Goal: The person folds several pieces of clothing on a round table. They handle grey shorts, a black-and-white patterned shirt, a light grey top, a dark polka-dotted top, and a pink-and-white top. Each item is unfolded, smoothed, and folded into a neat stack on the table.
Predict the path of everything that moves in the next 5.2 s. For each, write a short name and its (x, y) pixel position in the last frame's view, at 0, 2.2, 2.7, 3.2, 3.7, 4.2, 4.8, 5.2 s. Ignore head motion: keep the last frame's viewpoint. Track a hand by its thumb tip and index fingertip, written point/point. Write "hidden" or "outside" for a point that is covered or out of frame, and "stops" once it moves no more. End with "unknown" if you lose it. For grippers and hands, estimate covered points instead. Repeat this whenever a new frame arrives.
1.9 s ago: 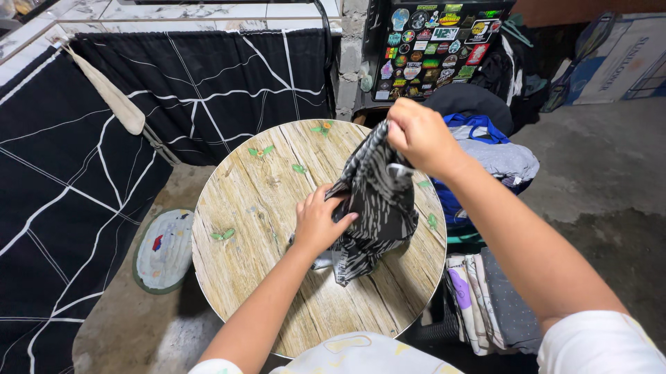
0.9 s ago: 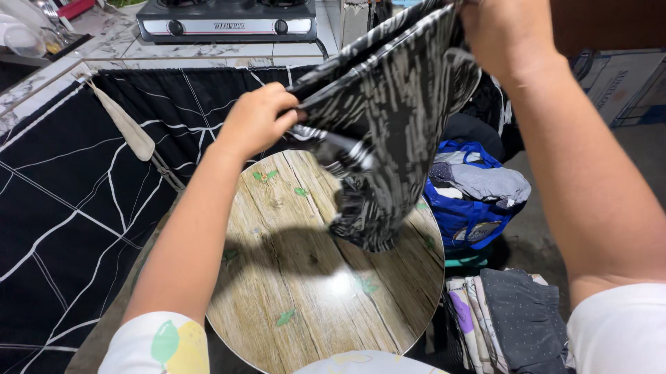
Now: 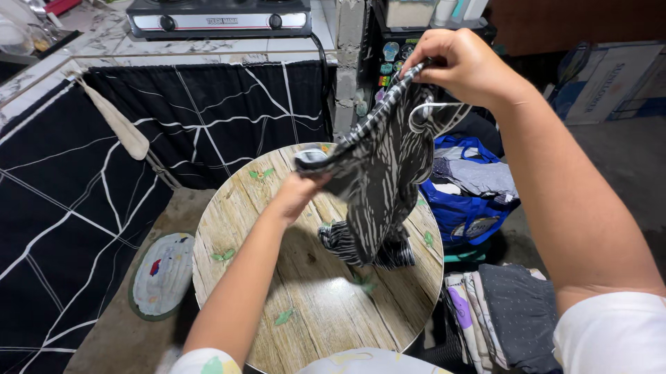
black-and-white patterned shorts: (380, 171) (324, 87) (343, 141) (358, 162) (389, 102) (373, 156) (338, 180) (349, 175)
right hand: (415, 78)/(407, 74) (456, 35)/(452, 24) (459, 58)/(447, 51) (452, 53)/(442, 56) outside (462, 99)/(423, 91) (389, 140)/(384, 127) (442, 117)/(398, 106)

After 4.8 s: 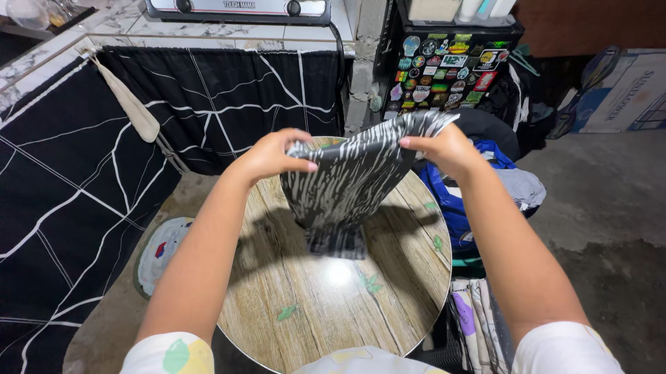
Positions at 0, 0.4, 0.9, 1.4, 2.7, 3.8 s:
black-and-white patterned shorts: (349, 182) (361, 178) (345, 172) (366, 175) (327, 224) (345, 259)
left hand: (313, 169)/(313, 144) (312, 156)/(320, 126) (306, 161)/(314, 128) (299, 180)/(303, 173) (307, 304)/(310, 281) (287, 258)/(268, 234)
right hand: (403, 143)/(399, 129) (463, 123)/(417, 110) (463, 123)/(425, 115) (440, 79)/(439, 68) (361, 254)/(358, 232) (408, 274)/(421, 267)

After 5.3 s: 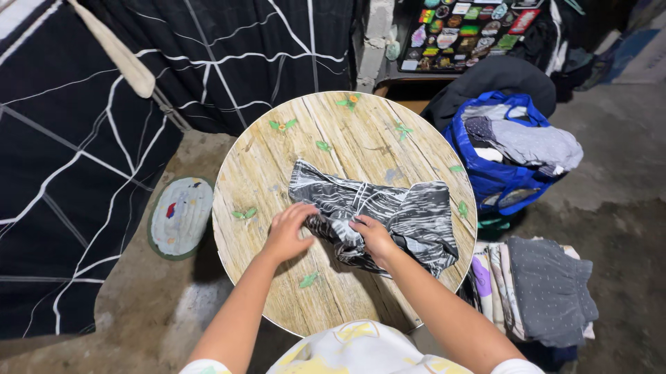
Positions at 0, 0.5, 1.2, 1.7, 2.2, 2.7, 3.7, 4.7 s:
black-and-white patterned shorts: (377, 218) (364, 225) (364, 230) (362, 226) (359, 224) (356, 230) stops
left hand: (310, 238)/(314, 215) (295, 259)/(287, 252) (319, 195)/(313, 199) (310, 178)/(306, 180) (323, 176)/(326, 171) (324, 221)/(323, 194) (322, 222)/(314, 217) (290, 198)/(280, 186)
right hand: (351, 224)/(348, 221) (368, 213)/(366, 207) (339, 237)/(339, 228) (331, 244)/(329, 235) (323, 236)/(328, 226) (356, 202)/(359, 202) (381, 190)/(383, 182) (405, 236)/(421, 225)

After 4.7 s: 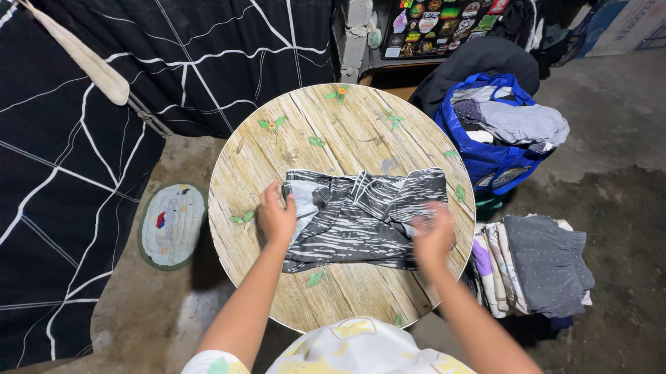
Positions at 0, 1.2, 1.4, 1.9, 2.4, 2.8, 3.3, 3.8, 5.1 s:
black-and-white patterned shorts: (359, 221) (396, 170) (384, 154) (385, 81) (370, 220) (373, 208) (361, 203) (405, 217) (568, 253)
left hand: (292, 196)/(280, 184) (384, 150)/(386, 125) (349, 90)/(367, 70) (344, 102)/(363, 99) (342, 288)/(363, 279) (335, 195)/(348, 172) (368, 234)/(371, 246) (406, 233)/(408, 233) (498, 238)/(497, 235)
right hand: (412, 223)/(427, 211) (455, 135)/(443, 117) (440, 73)/(431, 51) (444, 100)/(424, 85) (430, 280)/(415, 270) (416, 192)/(415, 170) (393, 203)/(391, 204) (433, 225)/(418, 221) (585, 286)/(586, 279)

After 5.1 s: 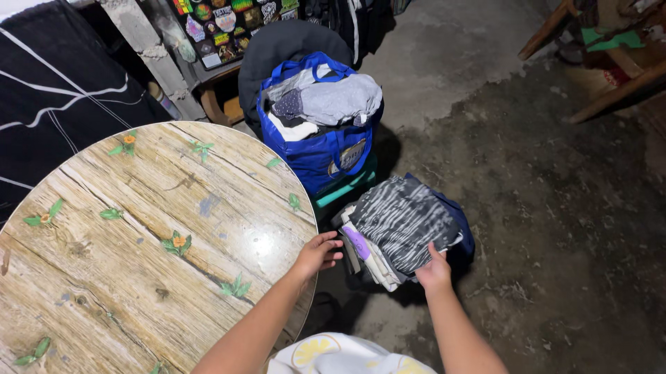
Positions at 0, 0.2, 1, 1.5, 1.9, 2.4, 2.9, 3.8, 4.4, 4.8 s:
lavender and navy polka-dotted garment: (331, 101) (331, 101) (331, 101) (331, 101) (329, 93) (259, 132) (202, 186) (167, 206) stops
light grey shorts: hidden hidden hidden hidden hidden (322, 70) (324, 89) (214, 144) (217, 141) (216, 135)
left hand: (331, 241)/(336, 233) (332, 242)/(338, 236) (327, 235)/(329, 226) (271, 195)/(265, 180) (236, 217)/(230, 204) (229, 181)/(217, 175) (233, 213)/(196, 198) (271, 214)/(245, 183) (261, 193)/(251, 179) (253, 189)/(252, 177)
right hand: (429, 243)/(432, 233) (430, 247)/(451, 245) (376, 232)/(397, 205) (324, 140)/(325, 129) (319, 122)/(318, 117) (271, 169)/(266, 179) (333, 120)/(337, 109) (332, 166)/(326, 160) (328, 156)/(337, 130) (320, 132)/(321, 121)

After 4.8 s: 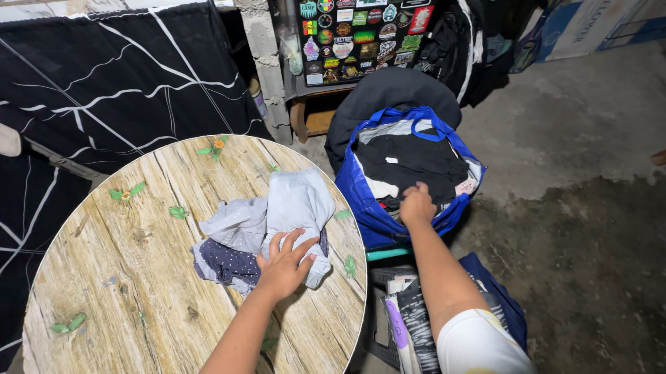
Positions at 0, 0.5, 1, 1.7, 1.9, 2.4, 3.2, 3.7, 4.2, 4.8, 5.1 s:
light grey shorts: (300, 213) (298, 211) (301, 216) outside outside (270, 328) (146, 351) hidden hidden outside outside
pink, white and black clothes bunch: (408, 168) (406, 167) (419, 140) (286, 263) (167, 223) (232, 227) (160, 233) outside stops
left hand: (313, 260)/(316, 242) (313, 261)/(316, 242) (313, 261)/(317, 243) (273, 274)/(261, 243) (191, 227)/(184, 197) (196, 248)/(193, 228) (96, 247)/(91, 235) (114, 326)/(146, 282) (70, 371)/(84, 354) (15, 371)/(66, 357) outside
right hand: (401, 205)/(406, 193) (391, 194)/(398, 178) (483, 130)/(466, 114) (316, 290)/(321, 260) (335, 256)/(357, 222) (303, 261)/(315, 223) (267, 253)/(290, 209) (133, 320)/(143, 269) outside/(143, 340) (213, 337)/(216, 323) (180, 368)/outside

